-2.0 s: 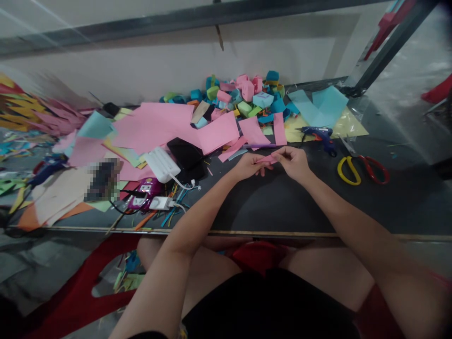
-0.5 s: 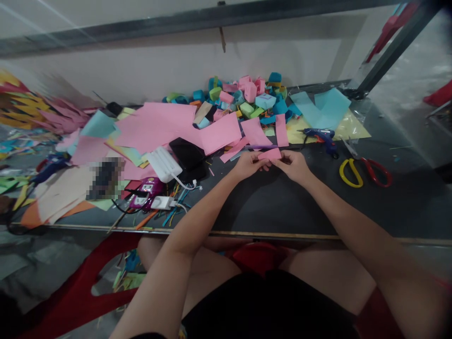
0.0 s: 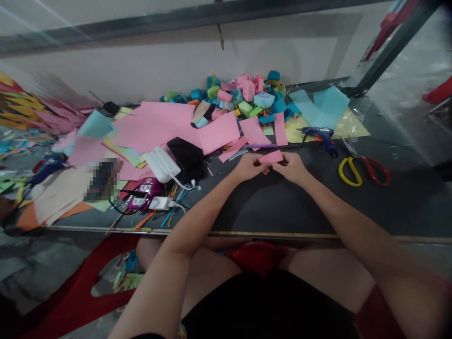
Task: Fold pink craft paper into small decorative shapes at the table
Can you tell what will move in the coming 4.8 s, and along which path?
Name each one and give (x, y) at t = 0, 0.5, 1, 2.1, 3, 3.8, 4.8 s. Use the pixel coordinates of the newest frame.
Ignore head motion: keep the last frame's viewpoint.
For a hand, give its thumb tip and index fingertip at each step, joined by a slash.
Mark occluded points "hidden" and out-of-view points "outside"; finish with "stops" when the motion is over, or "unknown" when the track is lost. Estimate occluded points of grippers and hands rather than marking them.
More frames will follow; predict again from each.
left hand: (270, 164)/(268, 168) (275, 167)/(270, 172) (274, 168)/(268, 172) (268, 168)/(265, 170) (264, 164)/(261, 166) (270, 158)/(272, 159) (272, 158)/(271, 160)
right hand: (270, 164)/(266, 161) (271, 165)/(263, 165) (273, 164)/(279, 172) (271, 165)/(269, 169) (288, 154)/(284, 158) (274, 156)/(271, 148) (278, 161)/(282, 159)

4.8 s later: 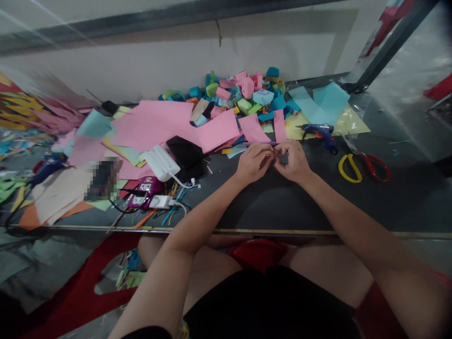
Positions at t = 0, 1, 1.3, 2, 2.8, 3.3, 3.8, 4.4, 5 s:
left hand: (271, 156)/(271, 158) (270, 161)/(274, 157) (271, 158)/(268, 135) (266, 155)/(264, 145) (266, 154)/(261, 143) (265, 154)/(270, 148) (269, 155)/(274, 147) (266, 151)/(268, 140) (266, 152)/(266, 141)
right hand: (278, 159)/(282, 157) (273, 149)/(272, 157) (275, 147)/(275, 159) (270, 155)/(272, 147) (271, 155)/(276, 144) (244, 202)/(229, 187) (244, 201)/(238, 192) (264, 169)/(264, 171) (309, 133)/(302, 153)

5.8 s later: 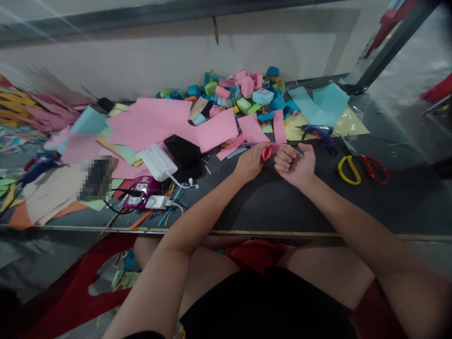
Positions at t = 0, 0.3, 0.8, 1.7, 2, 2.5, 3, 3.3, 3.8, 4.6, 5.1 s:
pink paper sheet with fold creases: (269, 151) (272, 152) (270, 149) (269, 146) (265, 142) (268, 150) (265, 146) (265, 149) (258, 153) (263, 160) (263, 160)
left hand: (263, 155)/(269, 147) (262, 156)/(267, 160) (264, 157)/(268, 160) (263, 149)/(253, 147) (267, 153)/(254, 150) (266, 152)/(259, 148) (247, 139)/(241, 137) (253, 147)/(245, 137) (252, 152)/(249, 143) (251, 154)/(251, 146) (256, 158)/(260, 158)
right hand: (298, 136)/(297, 156) (270, 148)/(273, 153) (271, 148)/(271, 155) (274, 151)/(279, 145) (263, 160)/(264, 152) (267, 155)/(267, 154) (279, 145)/(281, 147) (280, 149)/(282, 134) (278, 157)/(265, 152) (279, 169)/(270, 173) (274, 168)/(271, 172)

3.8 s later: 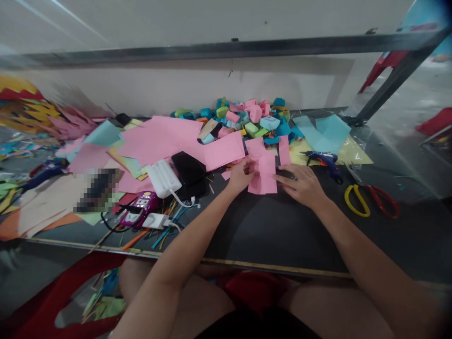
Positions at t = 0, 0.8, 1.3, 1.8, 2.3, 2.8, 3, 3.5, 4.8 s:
pink paper sheet with fold creases: (263, 175) (268, 183) (268, 182) (269, 182) (269, 182) (272, 178) (278, 174) (273, 178) (271, 175)
left hand: (257, 173)/(255, 164) (256, 175)/(256, 167) (260, 180)/(265, 180) (264, 194)/(271, 183) (269, 194)/(270, 183) (273, 193)/(270, 184) (266, 170)/(265, 171) (260, 166)/(260, 167) (261, 179)/(264, 172)
right hand: (284, 181)/(271, 176) (284, 193)/(275, 197) (279, 192)/(276, 195) (275, 187)/(274, 181) (274, 187)/(271, 187) (280, 181)/(280, 182) (293, 168)/(291, 169) (286, 171)/(286, 174) (275, 191)/(274, 195)

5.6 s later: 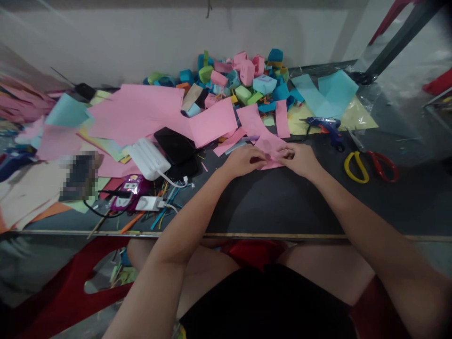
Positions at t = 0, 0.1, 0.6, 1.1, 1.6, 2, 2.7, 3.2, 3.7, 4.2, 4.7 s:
right hand: (275, 159)/(276, 154) (276, 159)/(276, 153) (277, 159)/(274, 152) (276, 160)/(272, 157) (268, 162)/(268, 155) (277, 161)/(295, 127) (294, 153)/(277, 150) (282, 166)/(280, 171) (276, 159)/(276, 159) stops

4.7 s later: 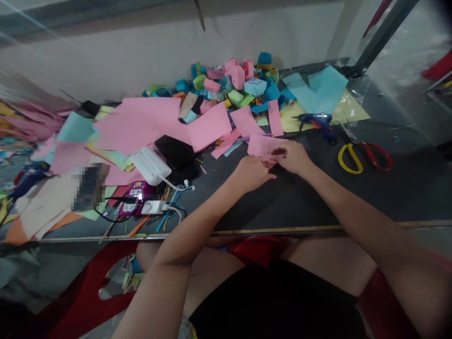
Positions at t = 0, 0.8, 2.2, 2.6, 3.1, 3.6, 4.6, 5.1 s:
pink paper sheet with fold creases: (265, 148) (265, 151) (271, 155) (271, 153) (269, 153) (268, 152) (268, 152) (272, 151)
left hand: (275, 179)/(268, 174) (293, 191)/(272, 183) (258, 162)/(261, 162) (264, 169)/(262, 161) (266, 171)/(268, 166) (265, 170)/(269, 174) (267, 169)/(270, 167) (266, 170)/(268, 169)
right hand: (270, 156)/(270, 155) (280, 155)/(289, 116) (283, 164)/(272, 168) (278, 162)/(275, 164) (271, 158)/(269, 149) (271, 157)/(267, 153) (271, 155)/(265, 155) (275, 158)/(289, 122)

